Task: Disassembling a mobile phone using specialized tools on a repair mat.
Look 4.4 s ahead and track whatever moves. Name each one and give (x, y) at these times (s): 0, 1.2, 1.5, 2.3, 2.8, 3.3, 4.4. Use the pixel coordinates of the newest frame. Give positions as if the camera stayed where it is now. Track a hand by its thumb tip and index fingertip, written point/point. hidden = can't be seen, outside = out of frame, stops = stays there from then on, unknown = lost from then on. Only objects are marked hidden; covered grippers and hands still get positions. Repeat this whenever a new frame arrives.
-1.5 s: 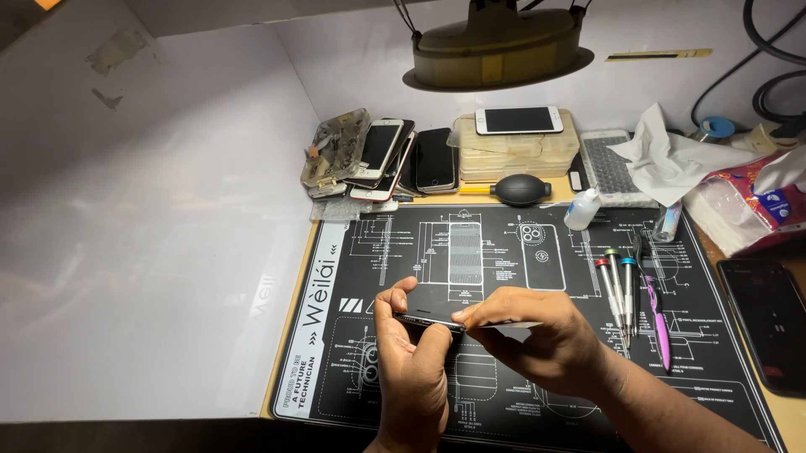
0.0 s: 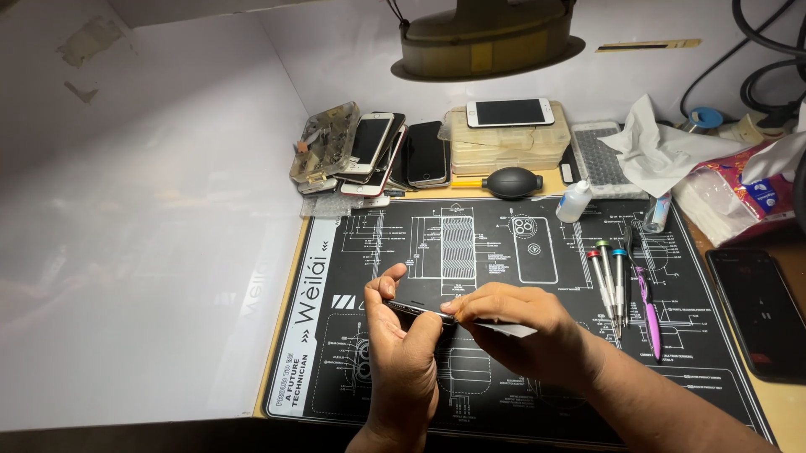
black smartphone: (422, 313) (421, 310) (422, 309) (426, 294) (440, 267) (475, 273) (462, 296)
thin flat metal pry tool: (505, 328) (482, 324) (472, 325) (524, 301) (526, 302) (528, 299) (503, 353)
left hand: (429, 326)/(399, 298) (425, 322)/(402, 286) (426, 318)/(401, 284) (431, 298)/(404, 253) (452, 293)/(426, 209) (450, 291)/(489, 260) (460, 301)/(456, 259)
right hand: (465, 326)/(458, 322) (477, 330)/(460, 320) (476, 330)/(468, 326) (489, 286)/(491, 291) (495, 294)/(497, 297) (492, 296)/(494, 296) (489, 322)/(473, 316)

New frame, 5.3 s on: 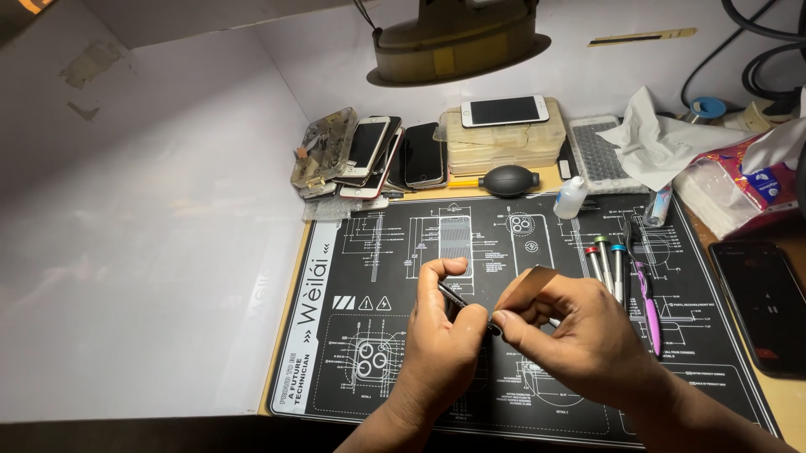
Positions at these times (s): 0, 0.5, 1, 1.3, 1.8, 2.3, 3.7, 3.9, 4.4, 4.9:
black smartphone: (463, 307) (466, 299) (453, 300) (446, 300) (450, 298) (447, 298) (452, 300) (454, 300) (452, 305) (437, 332)
thin flat metal pry tool: (524, 289) (527, 345) (514, 370) (520, 359) (514, 371) (516, 367) (507, 360) (503, 347) (501, 345) (566, 311)
left hand: (472, 314)/(466, 275) (472, 310)/(464, 273) (462, 311)/(450, 266) (455, 308)/(450, 265) (462, 311)/(454, 266) (455, 307)/(449, 264) (449, 310)/(446, 265) (451, 309)/(446, 266) (448, 314)/(442, 264) (423, 371)/(391, 284)
right hand: (498, 320)/(503, 325) (499, 332)/(504, 336) (483, 345)/(488, 335) (483, 339)/(482, 330) (483, 343)/(483, 331) (483, 338)/(480, 327) (488, 332)/(487, 335) (491, 332)/(495, 343) (495, 331)/(504, 342) (551, 320)/(556, 315)

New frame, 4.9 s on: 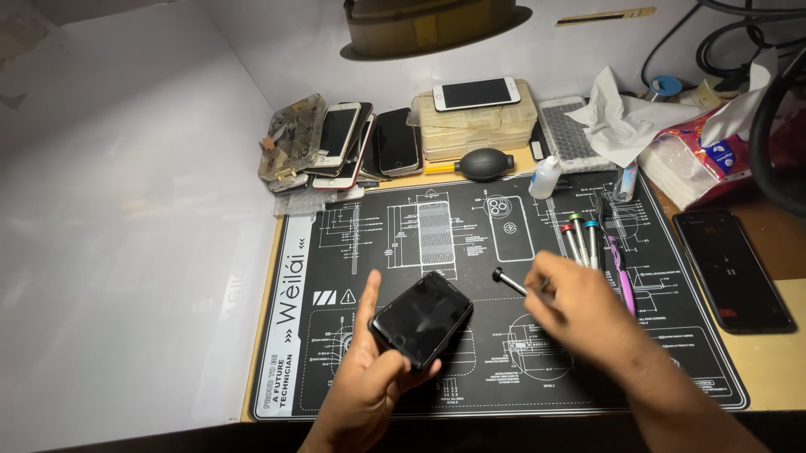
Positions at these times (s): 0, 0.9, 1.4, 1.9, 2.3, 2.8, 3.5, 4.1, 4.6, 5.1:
black smartphone: (422, 320) (435, 253) (456, 224) (453, 228) (445, 228) (443, 230) (437, 230) (444, 227) (445, 278) (444, 295)
thin flat metal pry tool: (544, 289) (544, 238) stops
left hand: (410, 360)/(372, 275) (452, 323)/(415, 253) (418, 197)/(465, 181) (398, 213)/(466, 194) (382, 213)/(454, 194) (380, 215)/(454, 198) (383, 219)/(443, 200) (378, 206)/(426, 179) (441, 331)/(434, 238) (429, 329)/(439, 269)
right hand: (530, 299)/(535, 294) (434, 273)/(428, 244) (454, 258)/(451, 221) (450, 274)/(469, 209) (451, 272)/(465, 212) (447, 275)/(466, 218) (449, 266)/(455, 218) (458, 273)/(465, 210) (470, 308)/(456, 251) (485, 243)/(498, 240)

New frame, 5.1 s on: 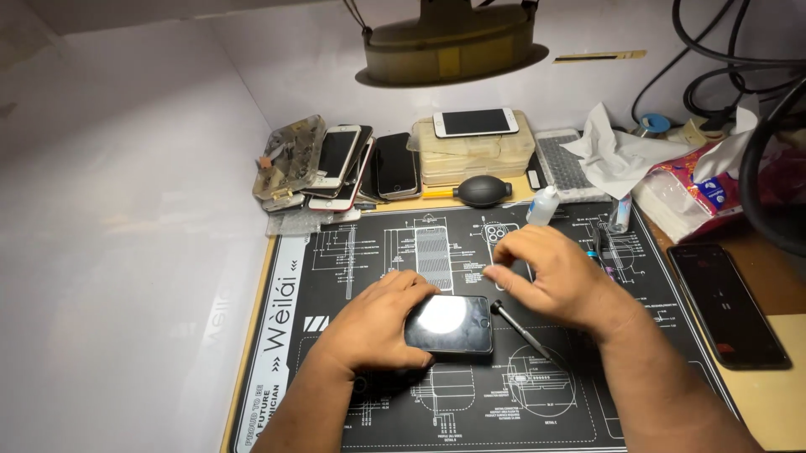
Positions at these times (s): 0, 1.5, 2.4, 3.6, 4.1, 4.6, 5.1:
black smartphone: (443, 325) (446, 299) (469, 310) (469, 306) (461, 301) stops
black-capped precision screwdriver: (524, 335) hidden (539, 318) hidden hidden (550, 319) (550, 319)
left hand: (428, 361)/(439, 297) (455, 335)/(435, 280) (455, 349)/(453, 280) (449, 338)/(462, 265) (432, 290)/(445, 268) (420, 270)/(428, 257) (421, 271)/(425, 261)
right hand: (488, 272)/(501, 269) (478, 288)/(509, 294) (536, 298)/(554, 304) (492, 337)/(477, 283) (495, 292)/(481, 264) (548, 246)/(537, 230) (596, 265)/(613, 280)

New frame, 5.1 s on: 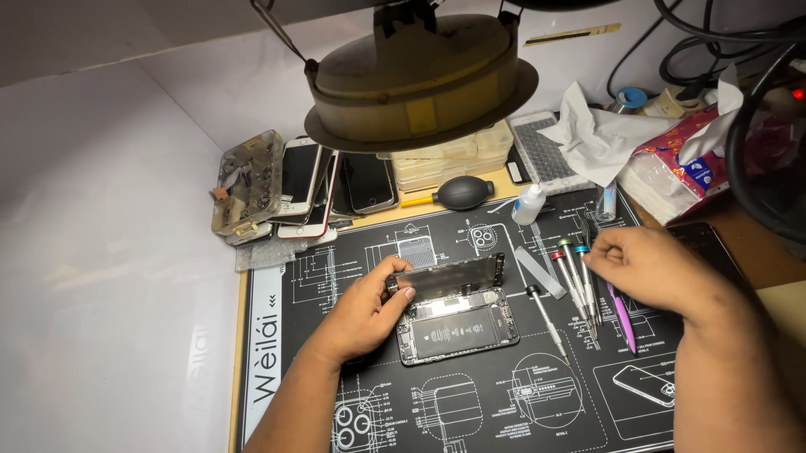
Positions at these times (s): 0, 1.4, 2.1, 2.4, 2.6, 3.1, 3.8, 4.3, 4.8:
blue-capped precision screwdriver: (588, 283) (468, 283) (461, 287) (462, 291) (463, 290) (461, 291) (457, 294) stops
right hand: (588, 258)/(607, 273) (471, 301)/(463, 250) (460, 304)/(447, 261) (464, 306)/(447, 268) (465, 304)/(451, 263) (461, 306)/(443, 267) (461, 300)/(438, 276) (459, 307)/(437, 277) (456, 312)/(438, 273)

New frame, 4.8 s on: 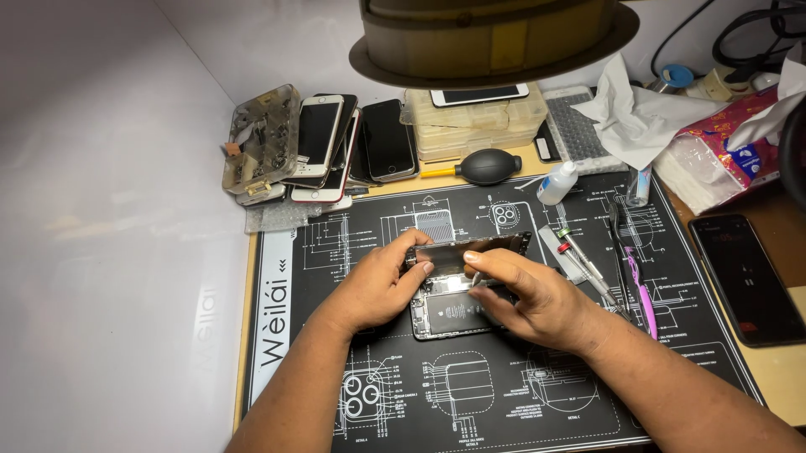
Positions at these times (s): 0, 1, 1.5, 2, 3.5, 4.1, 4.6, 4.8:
blue-capped precision screwdriver: (477, 277) (500, 168) (444, 162) (462, 168) (499, 271) (500, 270) (499, 270) (512, 264)
left hand: (423, 270)/(432, 253) (422, 308)/(437, 289) (423, 303)/(434, 284) (429, 293)/(435, 275) (423, 271)/(432, 261) stops
right hand: (477, 292)/(464, 250) (491, 201)/(477, 193) (451, 206)/(432, 175) (475, 201)/(444, 185) (499, 282)/(497, 242) (495, 285)/(497, 241) (493, 287)/(499, 237) (503, 281)/(518, 230)

